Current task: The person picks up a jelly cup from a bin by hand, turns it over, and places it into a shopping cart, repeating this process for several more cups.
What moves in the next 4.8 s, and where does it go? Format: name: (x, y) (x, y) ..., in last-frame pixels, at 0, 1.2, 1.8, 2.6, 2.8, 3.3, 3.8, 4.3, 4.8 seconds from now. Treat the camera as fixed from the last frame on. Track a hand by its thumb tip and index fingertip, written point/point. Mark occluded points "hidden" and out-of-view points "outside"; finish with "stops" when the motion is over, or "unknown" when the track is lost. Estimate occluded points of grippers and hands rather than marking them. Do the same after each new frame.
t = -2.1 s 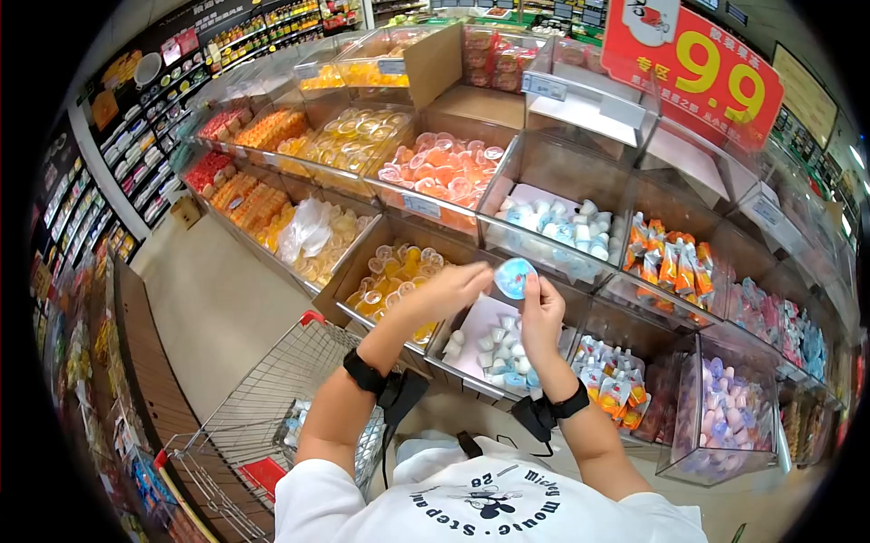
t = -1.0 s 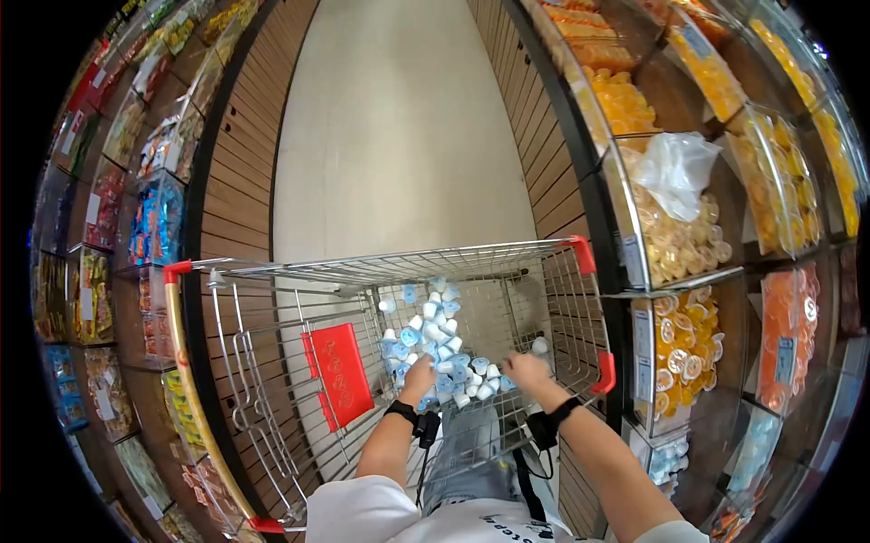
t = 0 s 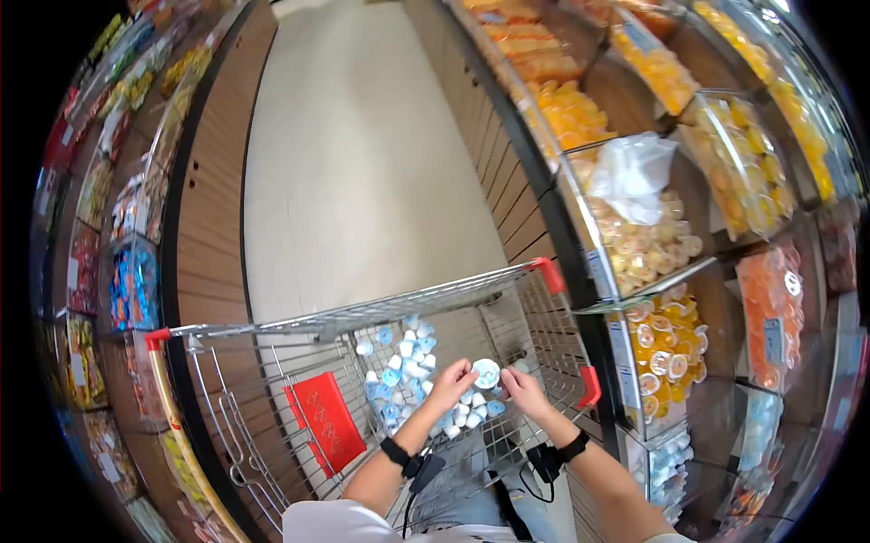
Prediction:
blue-lidded white jelly cup: (485, 373) hidden hidden hidden hidden (743, 517) hidden hidden hidden

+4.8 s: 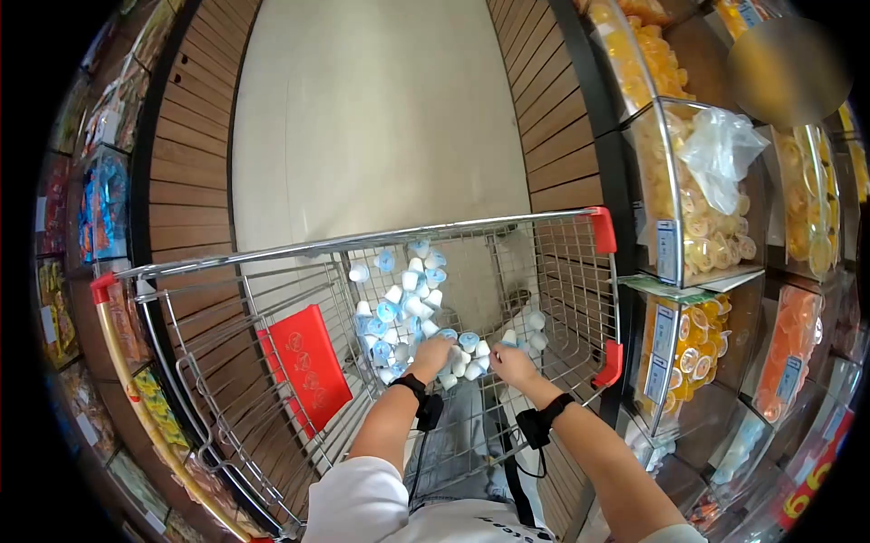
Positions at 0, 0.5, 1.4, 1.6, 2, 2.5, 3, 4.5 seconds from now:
blue-lidded white jelly cup: hidden (464, 340) hidden hidden hidden hidden (685, 501) hidden
right hand: (493, 356)/(497, 354) (512, 357)/(515, 355) unknown

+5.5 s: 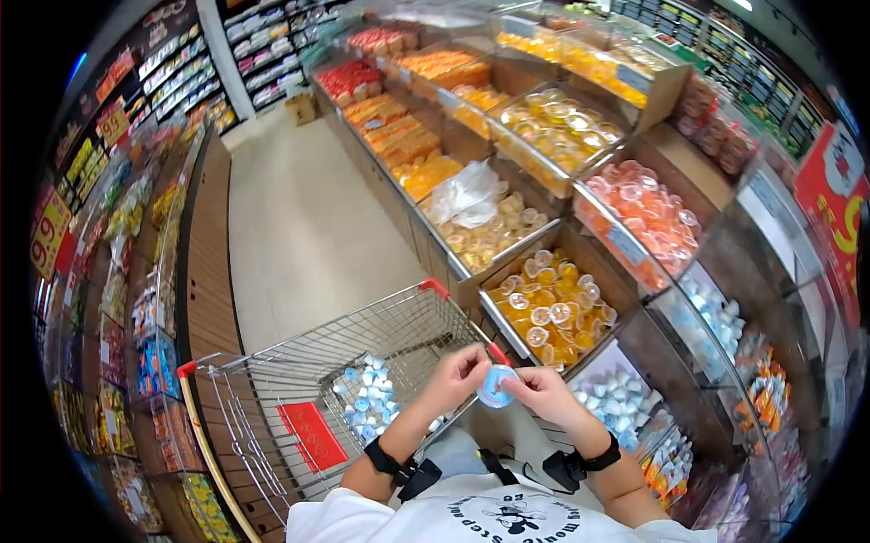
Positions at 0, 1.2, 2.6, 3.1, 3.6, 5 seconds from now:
blue-lidded white jelly cup: (498, 386) (772, 442) (650, 382) hidden hidden hidden
left hand: (491, 365)/(485, 372) (763, 463)/(756, 454) (640, 395)/(633, 391) (421, 404)/(423, 402) (388, 436)/(390, 438) (472, 347)/(466, 352)
right hand: (507, 379)/(511, 395) (793, 427)/(776, 435) (662, 375)/(660, 389) (593, 405)/(597, 412) (463, 378)/(468, 377) (503, 335)/(500, 349)

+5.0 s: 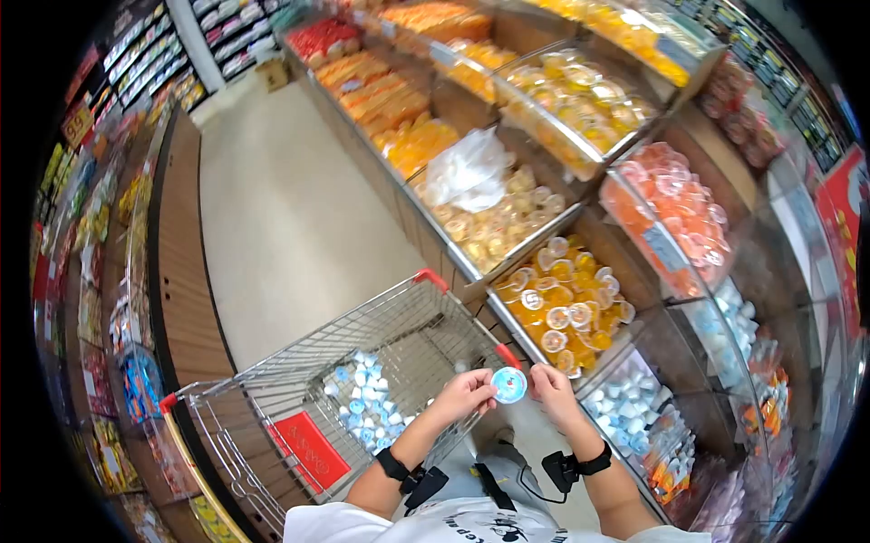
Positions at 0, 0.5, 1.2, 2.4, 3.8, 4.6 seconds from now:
blue-lidded white jelly cup: (507, 386) (692, 445) (771, 499) (780, 508) hidden hidden
left hand: (498, 388)/(490, 394) (694, 441)/(675, 453) (788, 489)/(778, 489) (775, 511)/(767, 512) (369, 477)/(373, 477) (361, 479)/(362, 478)
right hand: (534, 369)/(529, 384) (703, 444)/(685, 460) (768, 505)/(745, 519) unknown

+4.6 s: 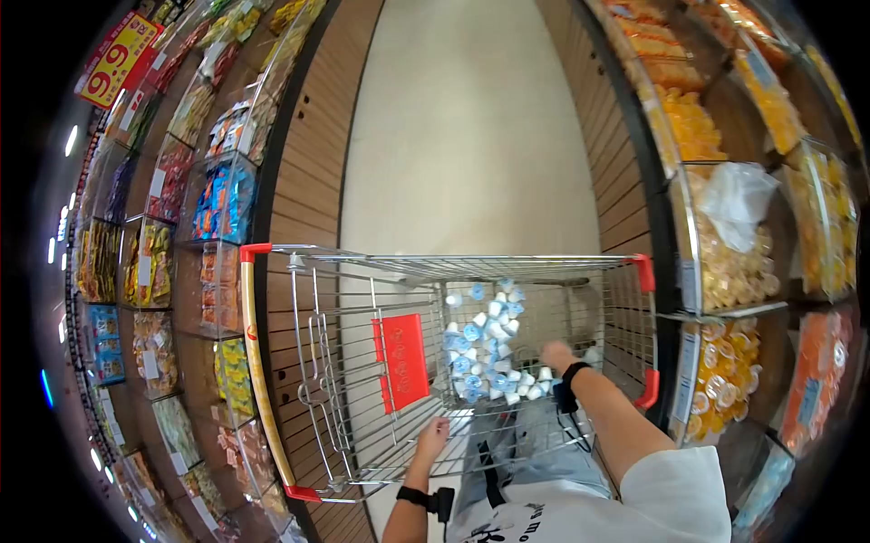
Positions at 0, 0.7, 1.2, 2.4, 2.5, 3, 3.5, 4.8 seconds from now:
blue-lidded white jelly cup: hidden (499, 328) (385, 477) outside outside outside outside hidden
left hand: (446, 424)/(446, 422) (445, 428)/(446, 424) (369, 483)/(376, 488) outside unknown
right hand: (539, 355)/(544, 355) (507, 330)/(511, 329) (395, 476)/(415, 481) outside outside unknown

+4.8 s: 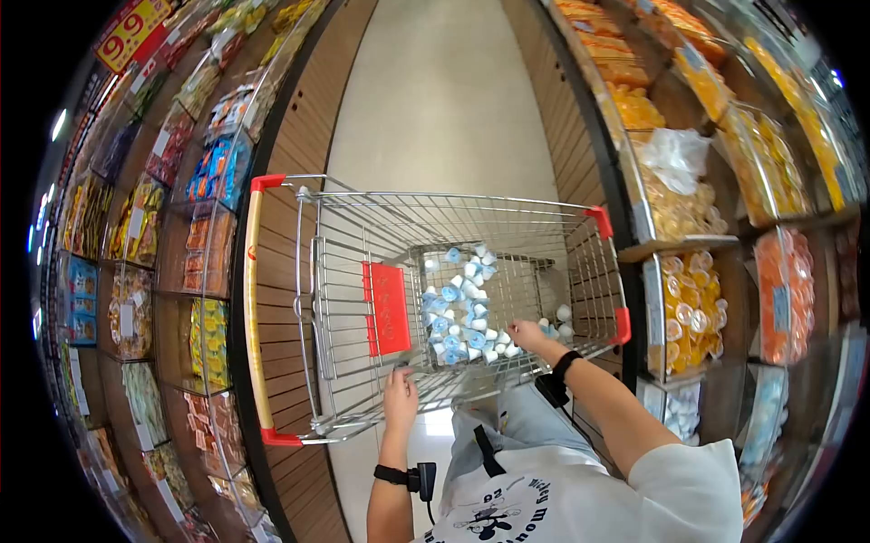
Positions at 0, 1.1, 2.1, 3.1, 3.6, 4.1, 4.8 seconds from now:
blue-lidded white jelly cup: hidden (474, 298) (293, 542) outside outside (654, 400) hidden
left hand: (409, 382)/(408, 374) (411, 377)/(410, 371) (284, 541)/outside outside outside unknown
right hand: (509, 330)/(512, 330) (479, 296)/(483, 298) (287, 538)/(310, 540) unknown

